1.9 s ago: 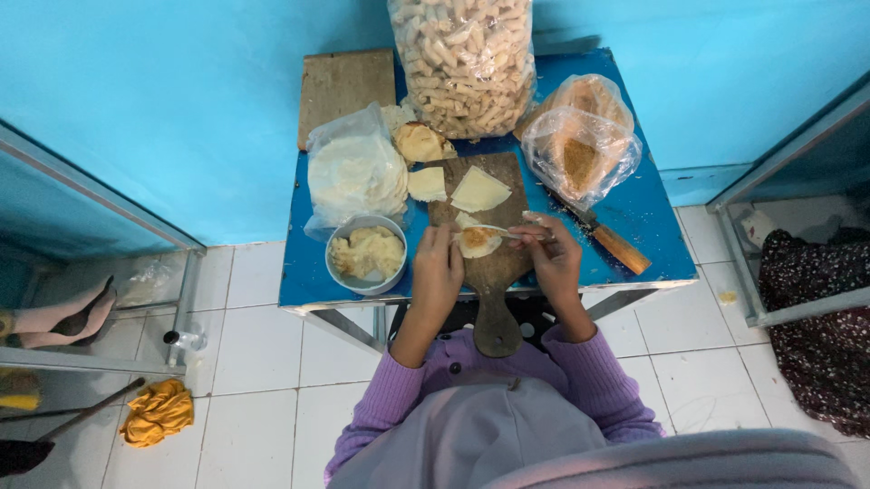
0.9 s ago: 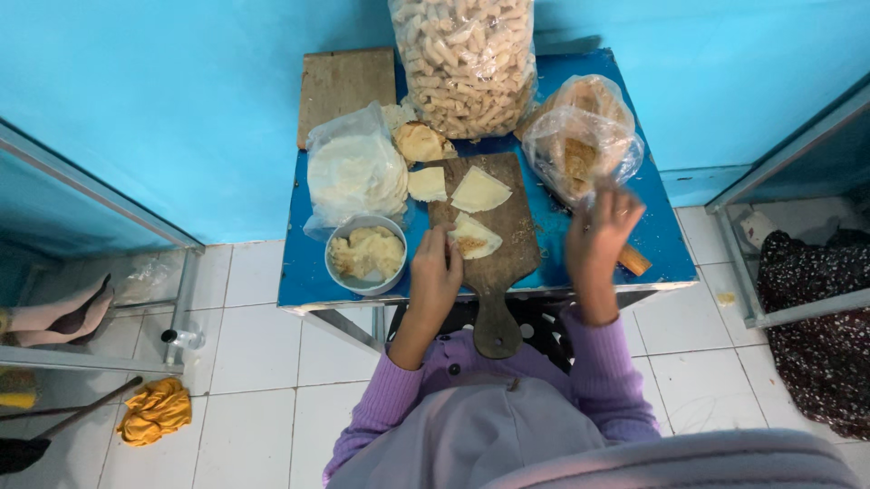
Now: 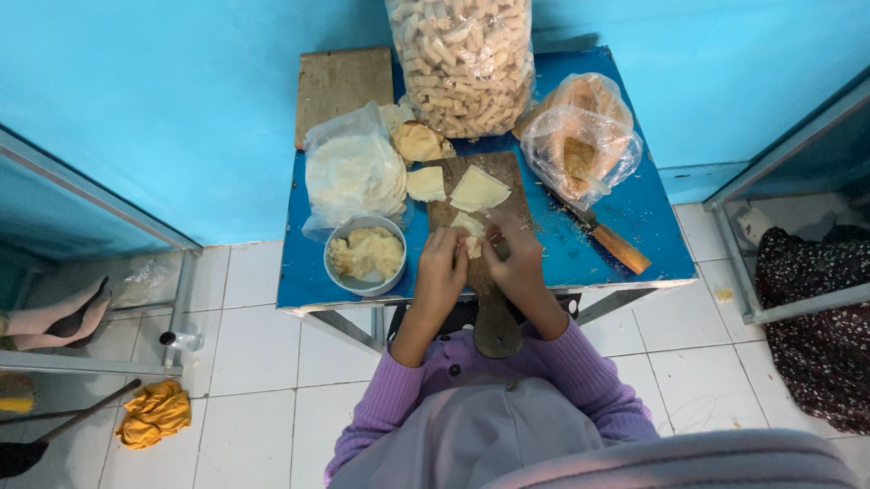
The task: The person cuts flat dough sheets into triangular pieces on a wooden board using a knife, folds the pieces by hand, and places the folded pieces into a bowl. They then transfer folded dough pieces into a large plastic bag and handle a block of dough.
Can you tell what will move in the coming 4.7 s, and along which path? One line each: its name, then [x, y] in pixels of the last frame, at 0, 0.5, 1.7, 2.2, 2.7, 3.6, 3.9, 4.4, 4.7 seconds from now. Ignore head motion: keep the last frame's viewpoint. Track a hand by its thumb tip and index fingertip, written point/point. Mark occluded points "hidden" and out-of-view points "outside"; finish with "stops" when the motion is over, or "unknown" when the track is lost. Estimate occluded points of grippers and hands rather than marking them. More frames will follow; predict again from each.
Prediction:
dough wrapper with filling: [470, 236] [468, 231] [464, 229] [465, 229] [462, 223] [456, 212] [450, 204] [462, 209] [468, 224]
left hand: [464, 246]/[465, 236] [464, 248]/[465, 240] [460, 240]/[459, 229] [462, 247]/[461, 239] [458, 236]/[461, 228] [456, 227]/[453, 214] [449, 222]/[445, 205] [466, 226]/[452, 199] [469, 230]/[459, 198]
right hand: [482, 242]/[486, 212] [475, 252]/[478, 217] [479, 237]/[469, 208] [479, 245]/[465, 210] [476, 233]/[462, 198] [467, 226]/[456, 200] [465, 226]/[450, 198] [479, 216]/[480, 169] [482, 225]/[479, 180]

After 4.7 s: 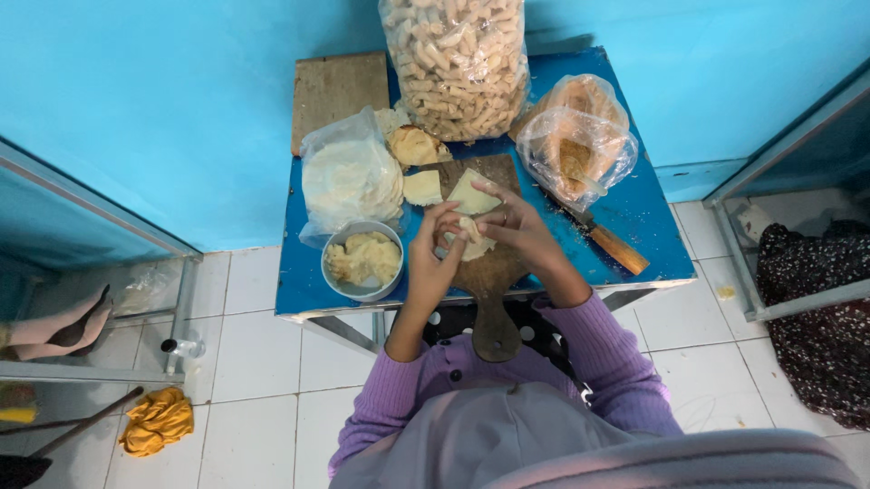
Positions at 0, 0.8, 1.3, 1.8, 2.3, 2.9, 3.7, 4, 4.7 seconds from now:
wooden-handled knife: [594, 232] [582, 225] [582, 260] [491, 287] stops
dough wrapper with filling: [465, 228] [463, 251] [462, 253] [453, 259] [451, 264] [449, 266] [437, 267] [438, 267] [436, 278]
left hand: [466, 235]/[456, 203] [461, 255]/[455, 233] [458, 258]/[455, 243] [447, 269]/[433, 250] [448, 272]/[427, 251] [444, 275]/[423, 252] [432, 273]/[408, 262] [434, 279]/[412, 265] [433, 281]/[407, 264]
right hand: [480, 229]/[476, 185] [573, 234]/[586, 218] [593, 280]/[594, 238] [522, 319]/[508, 285] [522, 322]/[506, 293] [521, 323]/[505, 292] [515, 320]/[505, 296] [514, 319]/[503, 293] [524, 321]/[508, 295]

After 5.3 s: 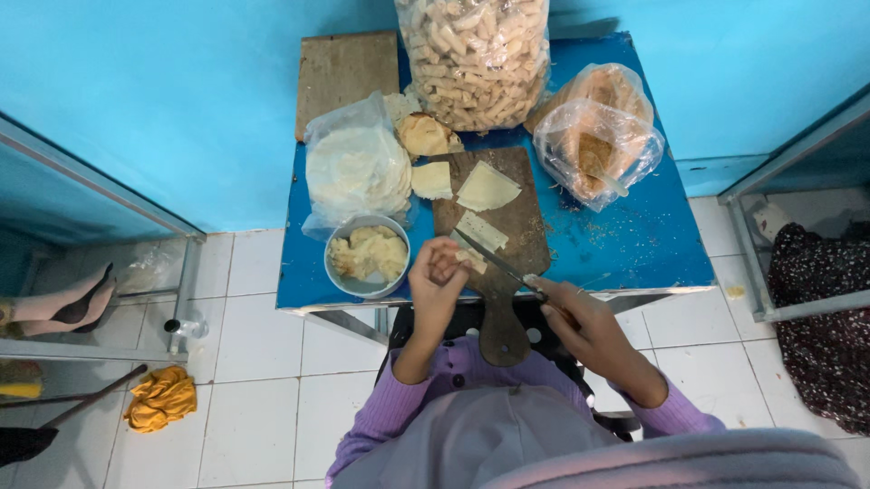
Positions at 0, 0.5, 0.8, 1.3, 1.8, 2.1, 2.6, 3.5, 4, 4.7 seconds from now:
wooden-handled knife: [517, 276] [523, 281] [520, 282] [524, 273] [523, 268] [525, 268] [523, 265] [528, 261] [541, 253] [581, 217]
left hand: [468, 262]/[456, 243] [467, 263]/[467, 250] [462, 270]/[462, 257] stops
right hand: [547, 312]/[534, 277] [555, 318]/[541, 282] [558, 315]/[542, 283] [571, 299]/[543, 271] [560, 294]/[535, 270] [561, 295]/[539, 270] [566, 291]/[542, 263] [560, 284]/[538, 261] [571, 277]/[554, 255] [587, 242]/[593, 209]

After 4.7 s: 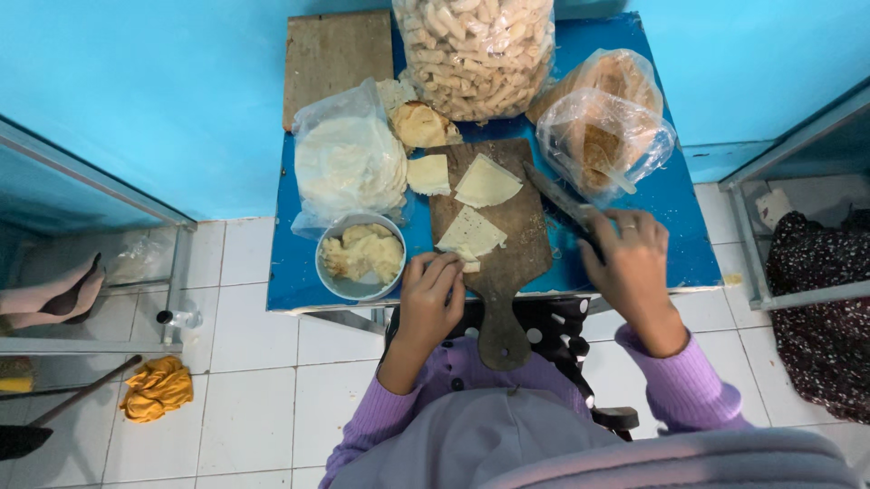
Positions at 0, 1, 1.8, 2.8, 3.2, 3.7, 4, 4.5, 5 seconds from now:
left hand: [459, 275]/[459, 264] [458, 275]/[461, 262] [463, 278]/[455, 247] [457, 275]/[460, 262] [457, 274]/[458, 262] [462, 284]/[452, 255] [460, 285]/[451, 258] [456, 273]/[457, 263] [455, 274]/[456, 264]
right hand: [586, 244]/[592, 211] [484, 218]/[478, 191] [393, 292]/[394, 288] [494, 263]/[466, 254] [505, 251]/[474, 241] [409, 281]/[407, 269] [417, 278]/[414, 265] [493, 242]/[456, 233] [490, 264]/[465, 255]

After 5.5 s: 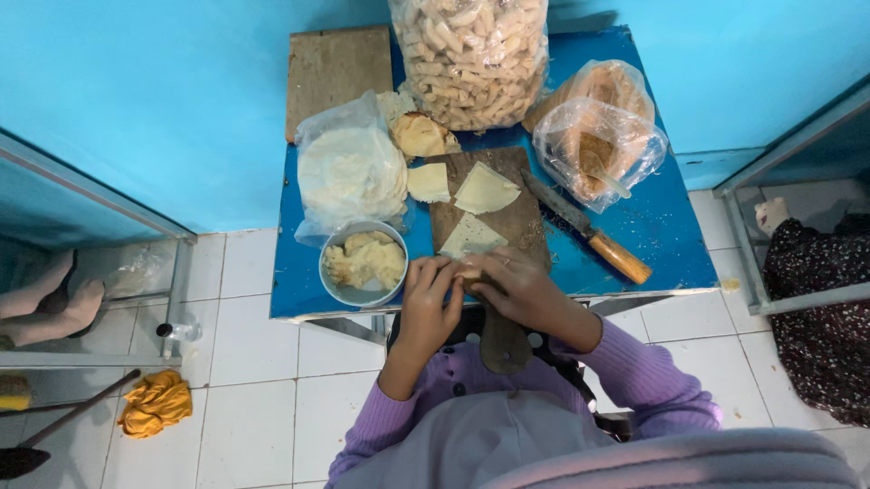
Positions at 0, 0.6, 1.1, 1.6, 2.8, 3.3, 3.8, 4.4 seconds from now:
dough wrapper with filling: [468, 272] [465, 260] [459, 244] [458, 240] [481, 256] hidden hidden hidden
left hand: [459, 279]/[458, 265] [459, 273]/[459, 261] [456, 265]/[457, 251] [448, 251]/[446, 227] [473, 267]/[454, 230] [454, 283]/[449, 262] [405, 327]/[408, 340] [155, 415]/[156, 396]
right hand: [475, 290]/[471, 258] [471, 279]/[465, 246] [468, 263]/[464, 238] [472, 245]/[476, 219] [497, 257]/[512, 207] unknown

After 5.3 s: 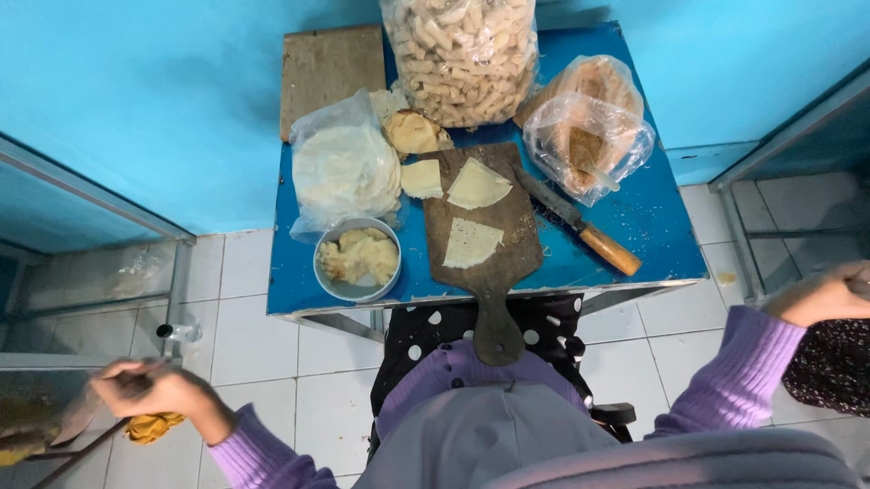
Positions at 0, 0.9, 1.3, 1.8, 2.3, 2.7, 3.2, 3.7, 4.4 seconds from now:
small plastic spoon: [604, 179] [604, 179] [604, 179] [604, 179] [604, 179] [595, 174] [592, 169] [591, 139] [594, 142]
left hand: [140, 358]/[137, 362] [498, 259]/[487, 236] [500, 241]/[496, 237] [460, 271]/[453, 255] [464, 263]/[455, 255] [471, 250]/[459, 236] [467, 250]/[458, 229] stops

